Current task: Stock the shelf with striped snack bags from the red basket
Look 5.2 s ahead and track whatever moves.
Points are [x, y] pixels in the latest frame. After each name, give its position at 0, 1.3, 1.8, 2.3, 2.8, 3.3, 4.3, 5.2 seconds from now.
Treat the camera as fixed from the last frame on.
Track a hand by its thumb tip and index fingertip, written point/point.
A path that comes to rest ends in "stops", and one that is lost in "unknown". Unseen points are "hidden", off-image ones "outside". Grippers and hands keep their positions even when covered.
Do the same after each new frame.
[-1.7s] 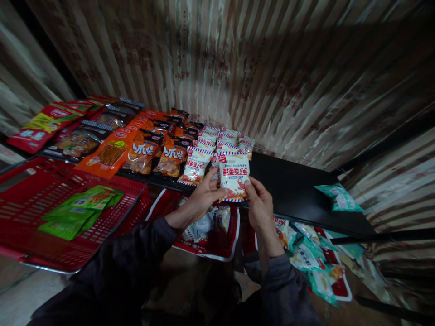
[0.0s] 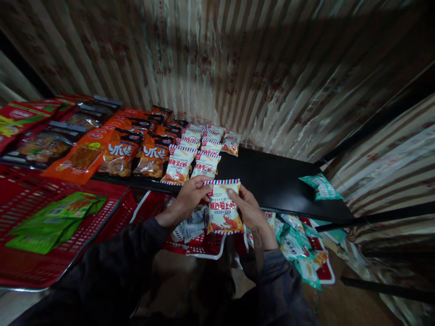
white striped shrimp snack bag: [224, 206] [243, 153] [233, 145] [230, 144] [231, 144] [231, 144] [229, 152] [229, 152]
left hand: [217, 186]/[213, 183] [239, 170]/[236, 159] [233, 161]/[229, 153] [229, 160]/[227, 152] [230, 159]/[226, 153] [230, 159]/[227, 152] [223, 197]/[228, 192] [104, 165]/[103, 155]
right hand: [229, 191]/[226, 187] [247, 158]/[246, 158] [237, 148]/[239, 149] [233, 149]/[234, 149] [232, 148]/[238, 144] [232, 149]/[238, 144] [223, 184]/[221, 184] [115, 171]/[112, 159]

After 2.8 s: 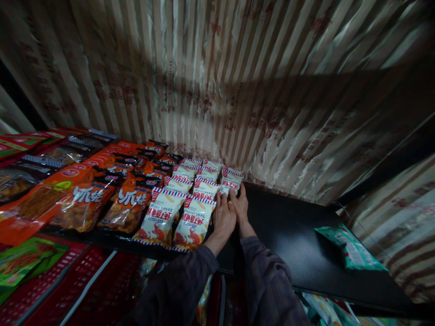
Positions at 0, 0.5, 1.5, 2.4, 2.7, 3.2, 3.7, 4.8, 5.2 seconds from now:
white striped shrimp snack bag: [230, 184] [231, 184] [230, 194] stops
left hand: [229, 203]/[225, 194] [229, 203]/[227, 193] [218, 275]/[225, 261] [70, 209]/[76, 195] [75, 204]/[81, 190] [84, 203]/[85, 188] [89, 197]/[89, 184] [74, 193]/[79, 182] [83, 221]/[90, 198]
right hand: [232, 188]/[239, 183] [232, 189]/[239, 183] [219, 247]/[217, 241] [77, 222]/[80, 204] [83, 222]/[86, 205] [82, 221]/[87, 205] [85, 220]/[86, 205] [88, 231]/[93, 215] [101, 235]/[108, 213]

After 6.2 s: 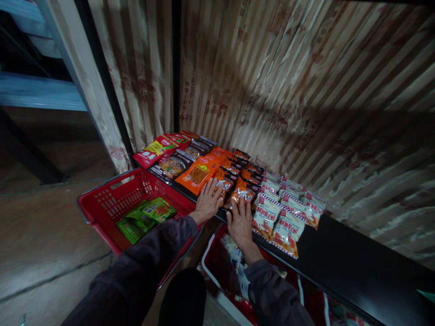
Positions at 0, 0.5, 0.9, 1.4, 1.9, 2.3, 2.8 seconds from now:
left hand: [220, 199]/[223, 185] [219, 199]/[222, 185] [192, 180]/[191, 168] [155, 168]/[151, 159] [156, 162]/[154, 156] stops
right hand: [230, 212]/[232, 200] [229, 213]/[230, 200] [222, 211]/[223, 196] [168, 188]/[168, 176] unknown

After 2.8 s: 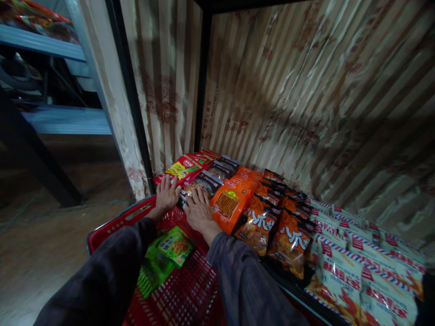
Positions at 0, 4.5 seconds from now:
left hand: [179, 187]/[175, 178] [179, 161]/[177, 160]
right hand: [184, 206]/[186, 195] [211, 155]/[206, 159]

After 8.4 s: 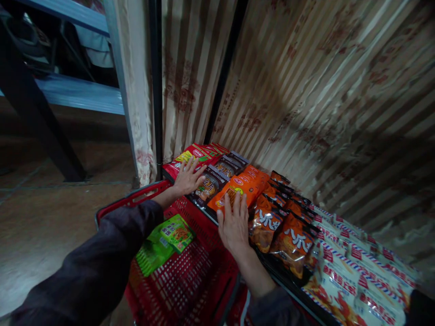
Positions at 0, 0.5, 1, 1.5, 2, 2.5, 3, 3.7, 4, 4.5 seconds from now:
left hand: [204, 177]/[206, 166] [210, 189]/[213, 180] [209, 187]/[212, 178] [243, 208]/[246, 194] [268, 237]/[273, 220] [268, 236]/[272, 219] [336, 284]/[332, 257] [339, 292]/[338, 263] [342, 290]/[337, 261] [340, 287]/[335, 257]
right hand: [221, 211]/[226, 196] [218, 203]/[223, 192] [217, 203]/[223, 192] [251, 215]/[258, 197] [280, 249]/[286, 230] [276, 247]/[282, 229] [373, 312]/[387, 290] [372, 316]/[380, 294] [367, 312]/[376, 293] [379, 316]/[392, 298]

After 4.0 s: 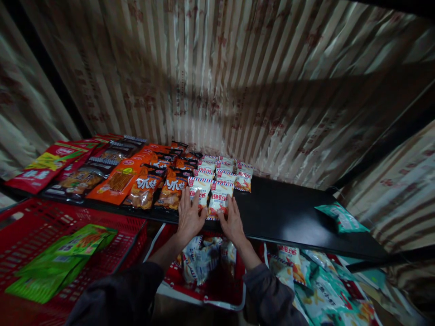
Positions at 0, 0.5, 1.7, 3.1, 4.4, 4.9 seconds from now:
left hand: [203, 207]/[199, 191] [203, 206]/[197, 189] [205, 208]/[201, 191] [198, 196]/[194, 182] [189, 191]/[190, 182] [186, 191]/[188, 183]
right hand: [220, 210]/[228, 197] [222, 209]/[234, 195] [220, 211]/[229, 196] [222, 190]/[230, 180] [199, 153]/[194, 157] [196, 153]/[190, 162]

